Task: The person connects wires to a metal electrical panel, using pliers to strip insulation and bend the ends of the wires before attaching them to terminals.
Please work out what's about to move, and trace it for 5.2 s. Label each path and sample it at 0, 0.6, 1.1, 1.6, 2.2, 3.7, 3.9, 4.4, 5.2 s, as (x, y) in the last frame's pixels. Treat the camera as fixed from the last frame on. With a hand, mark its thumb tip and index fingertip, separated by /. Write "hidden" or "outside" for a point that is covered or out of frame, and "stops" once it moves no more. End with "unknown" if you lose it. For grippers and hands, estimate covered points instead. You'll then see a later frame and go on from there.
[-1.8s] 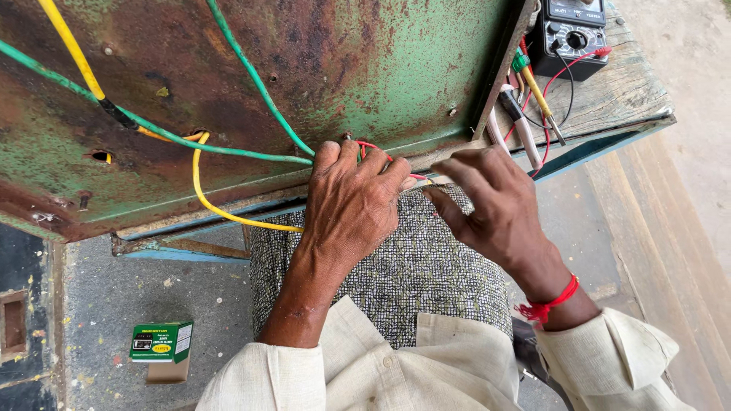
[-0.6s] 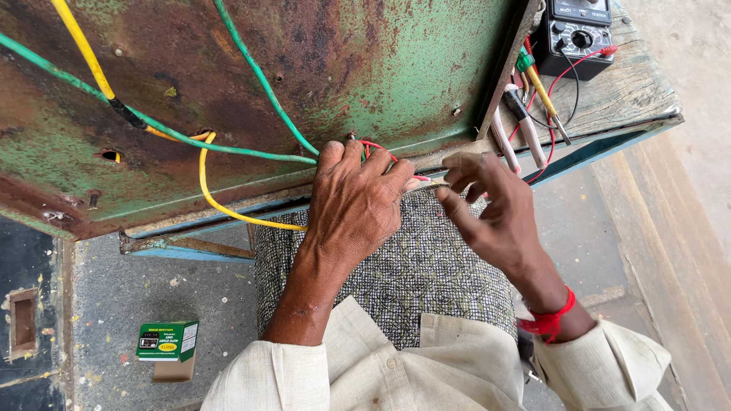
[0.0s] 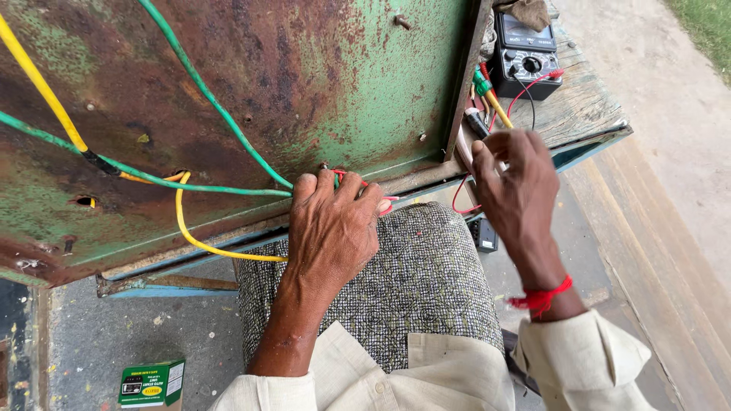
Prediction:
pliers with pale pink handles: (474, 126) (505, 128) (465, 190) (436, 222) (443, 219) (446, 235) (429, 239) (457, 264) (477, 138)
red wire lead: (345, 175) (356, 174) (347, 174) (348, 173) (355, 174) (356, 175) (353, 175) (360, 177) (387, 182)
red wire lead: (388, 203) (389, 214) (390, 214) (386, 219) (387, 220) (386, 219) (381, 224) (386, 221) (375, 219)
left hand: (371, 211)/(370, 202) (370, 204)/(387, 174) (376, 211)/(387, 190) (366, 208)/(381, 201) (372, 211)/(382, 214) (368, 215)/(381, 211) (370, 216)/(383, 212) (367, 216)/(382, 209) (357, 177)/(360, 175)
right hand: (479, 146)/(492, 150) (517, 183)/(493, 147) (465, 220)/(433, 203) (467, 255)/(459, 206) (486, 241)/(484, 208) (464, 273)/(464, 227) (459, 277)/(461, 219) (480, 290)/(440, 278) (447, 190)/(437, 176)

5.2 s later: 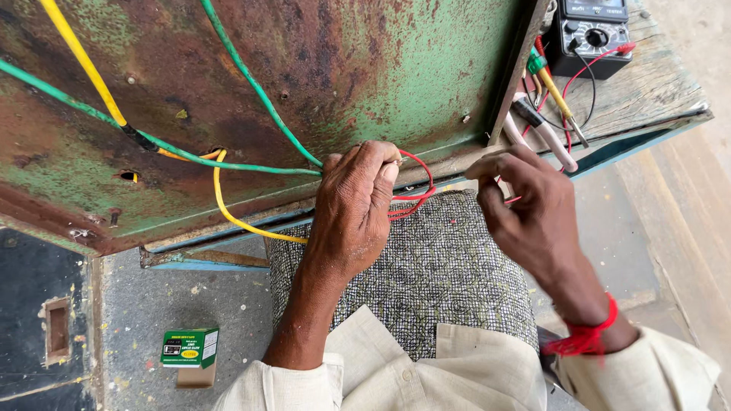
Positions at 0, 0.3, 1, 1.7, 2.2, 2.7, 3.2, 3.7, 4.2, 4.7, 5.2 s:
red wire lead: (424, 169) (426, 171) (432, 169) (413, 165) (422, 168) (429, 177) (424, 154) (529, 172) (501, 144) (501, 139) (551, 156)
red wire lead: (409, 208) (430, 223) (465, 199) (377, 175) (391, 166) hidden (418, 178) (552, 225) hidden hidden hidden
left hand: (392, 163)/(395, 160) (393, 162)/(394, 163) (418, 192)/(411, 160) (424, 198)/(426, 182) (430, 212)/(423, 200) (430, 209)/(429, 167) (398, 210)/(386, 133) (405, 195)/(412, 146) (413, 158)/(399, 162) (419, 151)/(404, 160) (374, 129)/(384, 145)
right hand: (486, 181)/(476, 165) (424, 218)/(441, 213) (451, 207)/(446, 199) (427, 200)/(430, 196) (449, 203)/(448, 189) (442, 208)/(436, 196) (474, 165)/(458, 166) (612, 158)/(567, 169) (499, 127)/(496, 108) (478, 156)/(465, 144) (592, 153)/(576, 141)

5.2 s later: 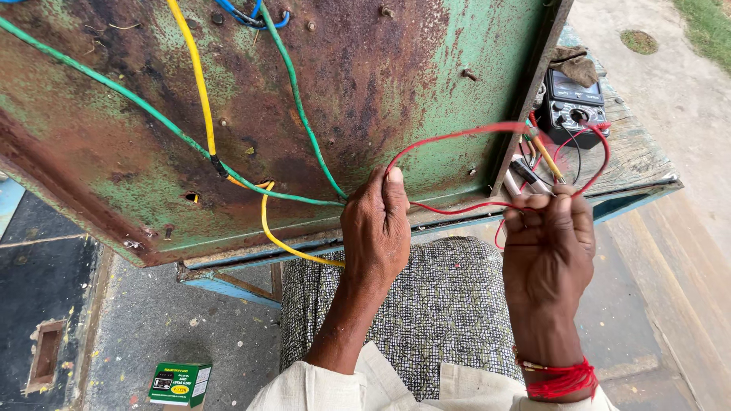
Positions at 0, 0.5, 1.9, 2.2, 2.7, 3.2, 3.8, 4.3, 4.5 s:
red wire lead: (537, 204) (510, 148) (404, 104) (381, 115) (317, 113) (286, 124) (293, 123) (292, 146) (299, 150)
red wire lead: (457, 134) (476, 303) (417, 322) stops
left hand: (395, 172)/(400, 186) (429, 234)/(417, 228) (446, 237)/(430, 220) (445, 237)/(430, 233) (442, 239)/(431, 222) (437, 239)/(427, 227) (432, 246)/(429, 218) (422, 229)/(414, 214) (423, 228)/(417, 223)
right hand: (570, 204)/(557, 194) (500, 163)/(494, 136) (394, 83)/(379, 64) (369, 101)/(355, 92) (300, 135)/(309, 78) (296, 121)/(289, 105) (281, 109)/(298, 92) (272, 134)/(287, 119) (264, 131)/(281, 118)

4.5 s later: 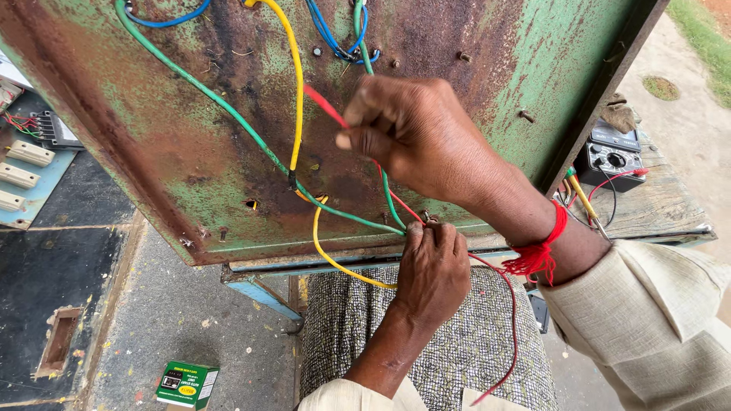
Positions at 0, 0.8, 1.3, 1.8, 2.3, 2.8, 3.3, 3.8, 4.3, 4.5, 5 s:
red wire lead: (372, 160) (345, 134) (382, 147) (380, 149) (379, 155) (379, 155) (373, 149) (370, 136) stops
red wire lead: (514, 320) (514, 320) (514, 320) (514, 320) (514, 320) (514, 320) (514, 320) (514, 320) (514, 320) (514, 320) (444, 338)
left hand: (458, 247)/(452, 241) (453, 259)/(447, 256) (485, 262)/(460, 258) (486, 262)/(464, 258) (481, 275)/(464, 258) (485, 265)/(465, 260) (489, 263)/(465, 257) (485, 266)/(474, 266) (488, 246)/(460, 253) (484, 243)/(475, 234) (495, 260)/(469, 251)
right hand: (343, 139)/(361, 129) (329, 112)/(356, 106) (364, 112)/(369, 113) (357, 108)/(368, 109) (349, 102)/(364, 95) (353, 86)/(365, 86) (349, 120)/(361, 77) (348, 99)/(368, 103) (398, 133)/(389, 110) (493, 249)/(447, 237) (479, 297)/(462, 276)

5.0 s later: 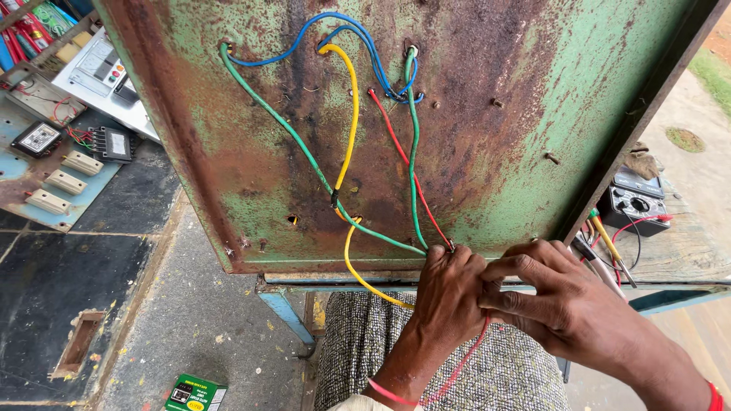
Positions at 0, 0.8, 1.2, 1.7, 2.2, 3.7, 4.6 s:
red wire lead: (463, 363) (424, 159) (409, 156) (394, 163) (388, 157) (431, 139) (399, 147)
left hand: (514, 291)/(489, 280) (484, 277)/(471, 235) (484, 288)/(481, 252) (512, 324)/(496, 291) (509, 324)/(495, 297) (517, 321)/(500, 291) (515, 318)/(502, 296)
right hand: (499, 324)/(483, 302) (458, 198)/(462, 179) (441, 202)/(430, 181) (407, 180)/(412, 176) (387, 181)/(399, 156) (419, 167)/(421, 155) (392, 156)/(401, 150)

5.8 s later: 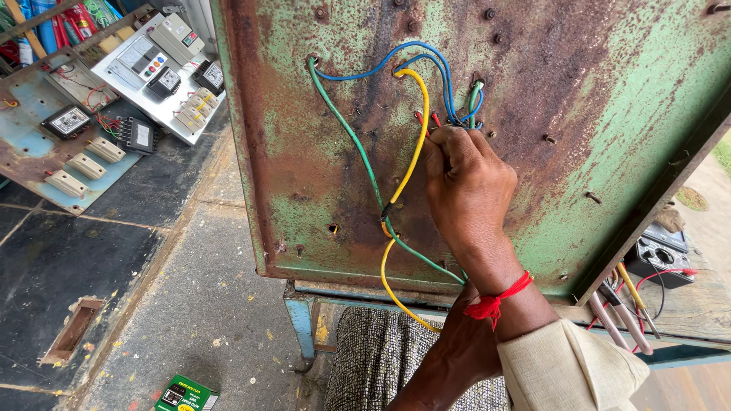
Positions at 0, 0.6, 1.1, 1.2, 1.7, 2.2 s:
red wire lead: (443, 143) (450, 143) (458, 184) stops
rusty green metal panel: (451, 118) (451, 118) (451, 118) (451, 118) (460, 116) (466, 116)
left hand: (535, 338)/(528, 322) (518, 329)/(514, 317) (514, 321)/(517, 296) (518, 325)/(519, 298) (521, 321)/(508, 317) (523, 322)/(509, 319)
right hand: (430, 143)/(436, 139) (434, 149)/(441, 136) (454, 242)/(471, 231) (448, 233)/(463, 226) (584, 81)/(648, 28) unknown

